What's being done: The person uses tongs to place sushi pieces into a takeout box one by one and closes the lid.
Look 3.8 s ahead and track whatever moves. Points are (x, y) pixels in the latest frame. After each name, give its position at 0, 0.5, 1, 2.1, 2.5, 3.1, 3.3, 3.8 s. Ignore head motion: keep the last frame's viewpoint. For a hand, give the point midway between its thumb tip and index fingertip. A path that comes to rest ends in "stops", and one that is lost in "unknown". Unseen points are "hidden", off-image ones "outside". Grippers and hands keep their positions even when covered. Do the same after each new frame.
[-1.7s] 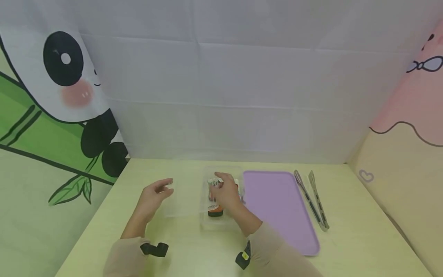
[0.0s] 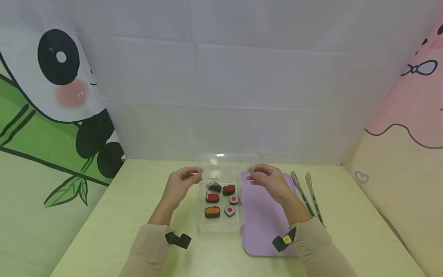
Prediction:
clear plastic lid: (224, 171) (225, 175) (224, 188) (220, 195) stops
left hand: (196, 172) (195, 171) (197, 178) (196, 190) (200, 197) (199, 195) (199, 187) (200, 182)
right hand: (244, 173) (245, 171) (241, 175) (235, 188) (230, 194) (230, 192) (229, 182) (229, 180)

